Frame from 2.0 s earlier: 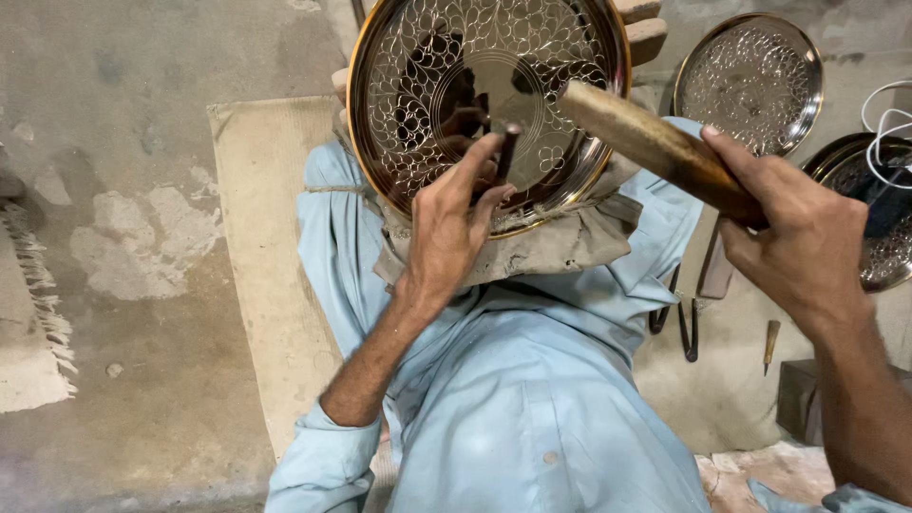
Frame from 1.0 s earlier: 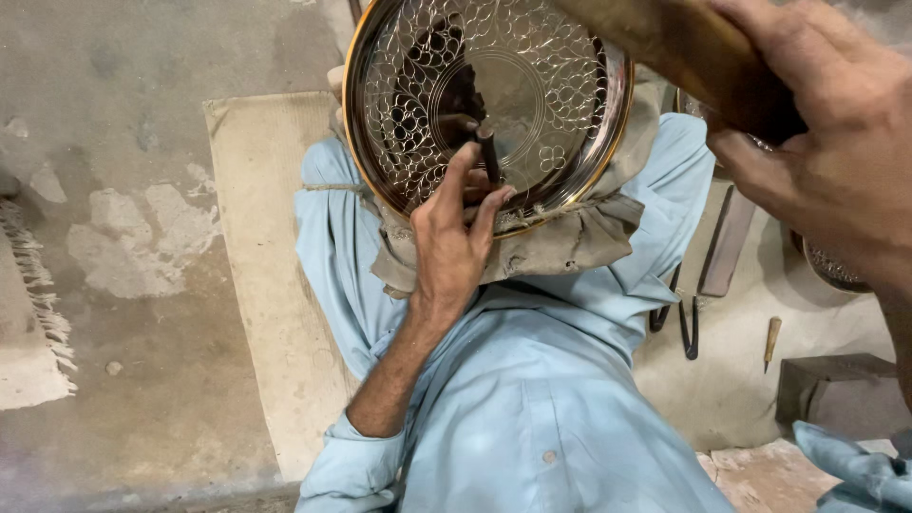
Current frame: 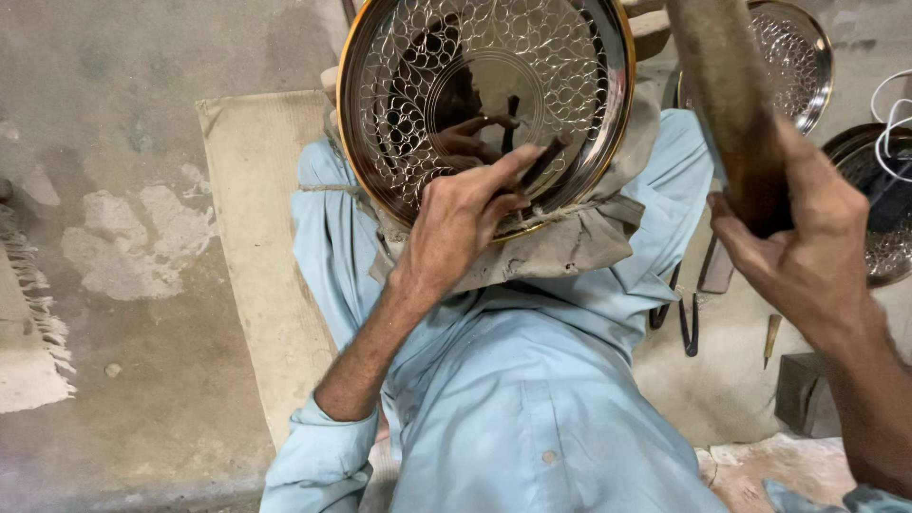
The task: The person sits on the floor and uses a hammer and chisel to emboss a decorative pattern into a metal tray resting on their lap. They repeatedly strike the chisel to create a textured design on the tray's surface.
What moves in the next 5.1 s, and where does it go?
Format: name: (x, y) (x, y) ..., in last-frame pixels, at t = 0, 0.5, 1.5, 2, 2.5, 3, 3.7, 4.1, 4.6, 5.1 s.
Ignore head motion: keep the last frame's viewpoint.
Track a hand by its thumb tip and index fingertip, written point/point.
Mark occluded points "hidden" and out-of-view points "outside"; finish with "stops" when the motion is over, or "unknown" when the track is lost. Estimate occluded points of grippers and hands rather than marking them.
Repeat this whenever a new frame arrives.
wooden mallet stick: (727, 100) (730, 217) (672, 246) (668, 238) (664, 199) (659, 147) (591, 105) (577, 43) (677, 67) (713, 140)
dark metal chisel: (540, 165) (572, 200) (570, 179) (574, 201) (561, 177) (524, 159) (475, 170) (474, 157) (505, 148) (551, 162)
left hand: (516, 200)/(532, 147) (521, 218)/(573, 178) (532, 212)/(575, 159) (528, 215)/(581, 183) (504, 202)/(554, 152) (509, 193)/(515, 135) (500, 185)/(457, 139) (496, 186)/(459, 139) (500, 188)/(489, 130) (525, 200)/(543, 142)
right hand: (709, 198)/(750, 101) (682, 284)/(709, 255) (649, 313)/(701, 264) (682, 280)/(702, 238) (705, 248)/(717, 204) (743, 210)/(731, 144) (728, 108)/(659, 30) (708, 106)/(651, 7) (733, 149)/(715, 39) (724, 234)/(747, 137)

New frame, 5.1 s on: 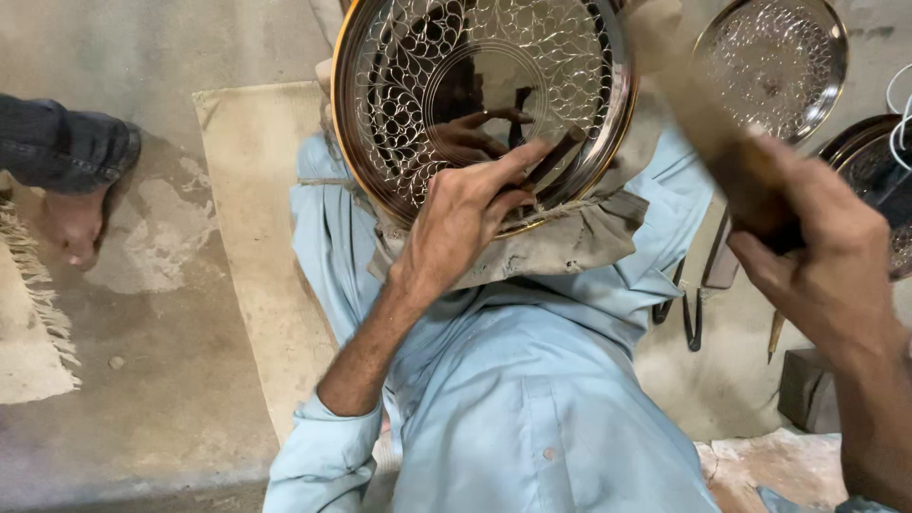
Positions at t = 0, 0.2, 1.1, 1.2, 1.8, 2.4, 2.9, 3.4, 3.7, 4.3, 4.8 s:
wooden mallet stick: (720, 135) (781, 128) (718, 263) (717, 269) (707, 235) (802, 154) (761, 59) (660, 110) (650, 61) (706, 59) (709, 110)
dark metal chisel: (550, 161) (557, 169) (569, 214) (569, 215) (578, 195) (558, 167) (512, 145) (493, 145) (485, 151) (510, 140) (547, 148)
left hand: (524, 200)/(540, 141) (529, 207)/(548, 145) (525, 241)/(564, 201) (522, 234)/(572, 197) (535, 210)/(584, 173) (520, 195)/(553, 138) (506, 182)/(502, 124) (500, 177)/(478, 120) (505, 180)/(474, 127) (510, 178)/(498, 121) (525, 186)/(533, 128)
right hand: (731, 233)/(756, 133) (724, 231)/(764, 169) (678, 301)/(742, 262) (668, 305)/(711, 263) (690, 295)/(739, 238) (708, 239)/(753, 196) (762, 159)/(786, 44) (771, 165)/(718, 75) (771, 128)/(747, 23) (763, 143)/(745, 18) (745, 197)/(753, 99)

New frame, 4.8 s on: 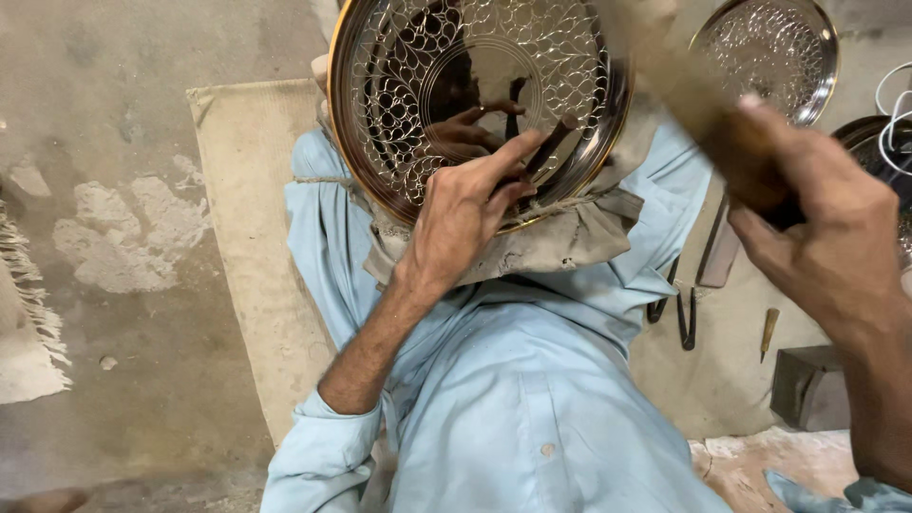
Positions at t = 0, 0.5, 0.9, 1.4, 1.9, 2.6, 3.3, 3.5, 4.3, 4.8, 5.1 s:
wooden mallet stick: (705, 114) (702, 168) (758, 183) (685, 227) (684, 253) (679, 218) (670, 122) (768, 69) (687, 36) (623, 55) (721, 68)
dark metal chisel: (547, 148) (563, 163) (568, 177) (567, 176) (578, 206) (579, 189) (540, 141) (516, 141) (483, 140) (491, 136) (509, 130)
left hand: (525, 186)/(535, 128) (529, 202)/(551, 141) (529, 203)/(563, 153) (529, 207)/(575, 147) (525, 215)/(585, 182) (531, 195)/(587, 165) (510, 180)/(524, 123) (508, 174)/(506, 116) (503, 168)/(465, 119) (501, 162)/(473, 112) (511, 167)/(496, 111)
right hand: (739, 200)/(748, 104) (725, 238)/(741, 158) (717, 252)/(758, 197) (688, 289)/(722, 224) (675, 297)/(709, 245) (702, 270)/(728, 217) (770, 197)/(742, 116) (752, 160)/(775, 54) (796, 107)/(721, 12) (772, 95)/(704, 5) (749, 139)/(734, 26)

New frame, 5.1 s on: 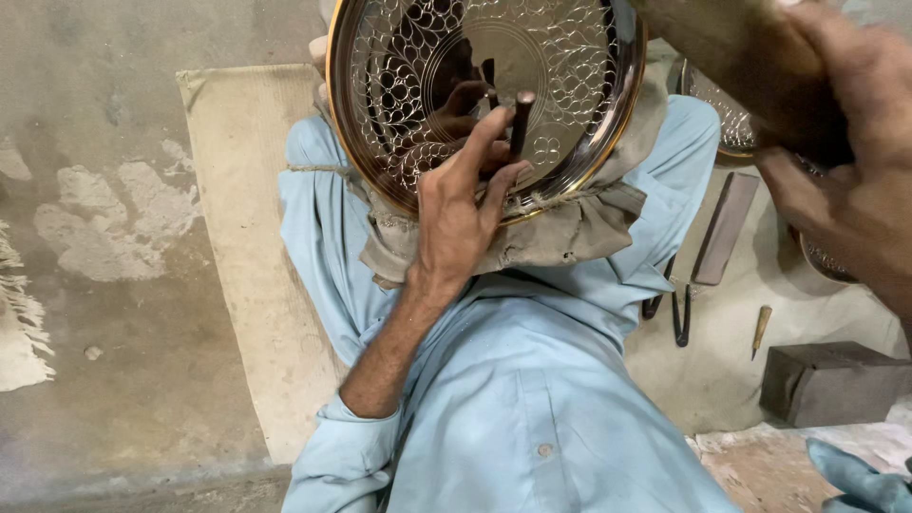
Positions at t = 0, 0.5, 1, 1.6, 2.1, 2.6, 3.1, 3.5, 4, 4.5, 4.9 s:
wooden mallet stick: (748, 64) (813, 92) (809, 110) (682, 167) (675, 198) (762, 214) (691, 203) (751, 213) (795, 142) (836, 84) (647, 76)
dark metal chisel: (520, 125) (556, 135) (564, 147) (570, 155) (575, 171) (589, 177) (589, 167) (586, 174) (573, 148) (538, 135) (513, 118)
left hand: (521, 163)/(508, 105) (534, 179)/(543, 117) (534, 183)/(555, 123) (533, 190)/(566, 129) (527, 201)/(567, 151) (541, 190)/(591, 156) (534, 179)/(586, 146) (533, 176)/(594, 151) (524, 171)/(567, 127) (515, 164)/(534, 104) (510, 154)/(500, 93)
right hand: (772, 138)/(767, 21) (766, 173)/(809, 81) (747, 191)/(782, 123) (733, 230)/(735, 155) (714, 261)/(719, 194) (696, 258)/(770, 229) (688, 257)/(723, 219) (678, 244)/(721, 231) (692, 211)/(722, 193) (761, 164)/(817, 90) (776, 126)/(761, 31)

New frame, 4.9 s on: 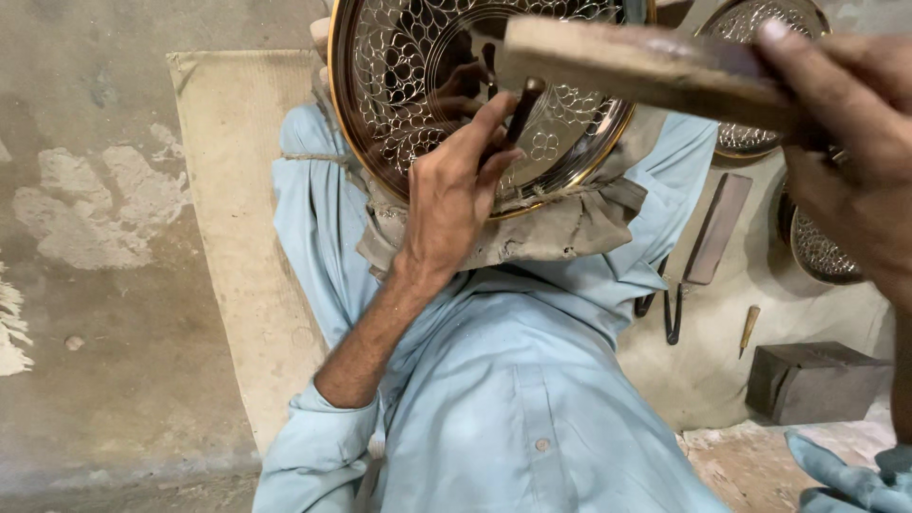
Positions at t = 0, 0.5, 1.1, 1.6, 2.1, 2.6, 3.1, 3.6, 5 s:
wooden mallet stick: (663, 74) (622, 73) (643, 69) (614, 94) (632, 69) (660, 68) (676, 100) (739, 97) (834, 68)
dark metal chisel: (520, 114) (482, 132) (473, 136) (474, 150) (496, 123) (524, 113) (543, 120) (567, 118) (549, 109)
left hand: (515, 151)/(509, 88) (499, 153)/(472, 106) (503, 152)/(461, 107) (502, 151)/(466, 120) (507, 147)/(483, 97) (515, 151)/(511, 87) (528, 159)/(536, 96) (534, 155)/(563, 88) (516, 145)/(538, 82)
right hand: (789, 128)/(786, 32) (794, 94)/(732, 20) (791, 89)/(718, 5) (776, 77)/outside (783, 84)/(715, 1) (801, 119)/(783, 24) (795, 165)/(764, 74) (750, 188)/(794, 105) (727, 144)/(788, 68)

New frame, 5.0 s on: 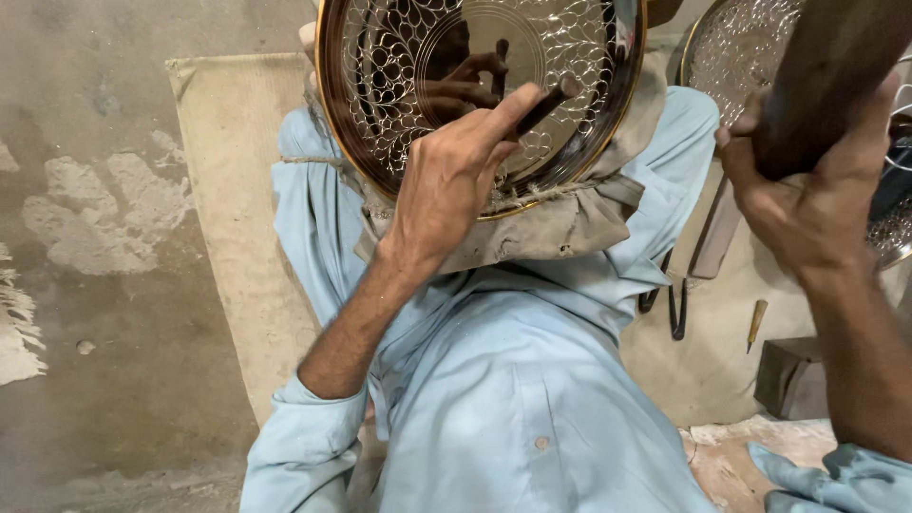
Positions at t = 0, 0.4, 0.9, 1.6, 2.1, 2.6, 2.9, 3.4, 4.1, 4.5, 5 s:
wooden mallet stick: (834, 64) (610, 59) (565, 77) (515, 72) (528, 33) (569, 21) (598, 63) (644, 92) (674, 170) (736, 213) (703, 262)
dark metal chisel: (542, 110) (482, 114) (464, 129) (453, 143) (457, 116) (473, 112) (487, 113) (514, 118) (569, 144) (574, 155) (573, 178)
left hand: (510, 147)/(530, 83) (492, 140)/(467, 84) (481, 150)/(443, 102) (475, 145)/(412, 120) (476, 136)/(441, 95) (482, 142)/(453, 92) (493, 145)/(467, 86) (499, 160)/(498, 101) (519, 170)/(571, 119) (523, 166)/(574, 132) (531, 165)/(575, 151)
right hand: (725, 143)/(785, 64) (767, 106)/(727, 8) (715, 93)/(631, 4) (673, 74)/outside (698, 80)/outside (733, 91)/outside (727, 111)/(695, 14) (758, 162)/(757, 64) (659, 252)/(705, 213) (649, 251)/(681, 242) (610, 279)/(633, 276)

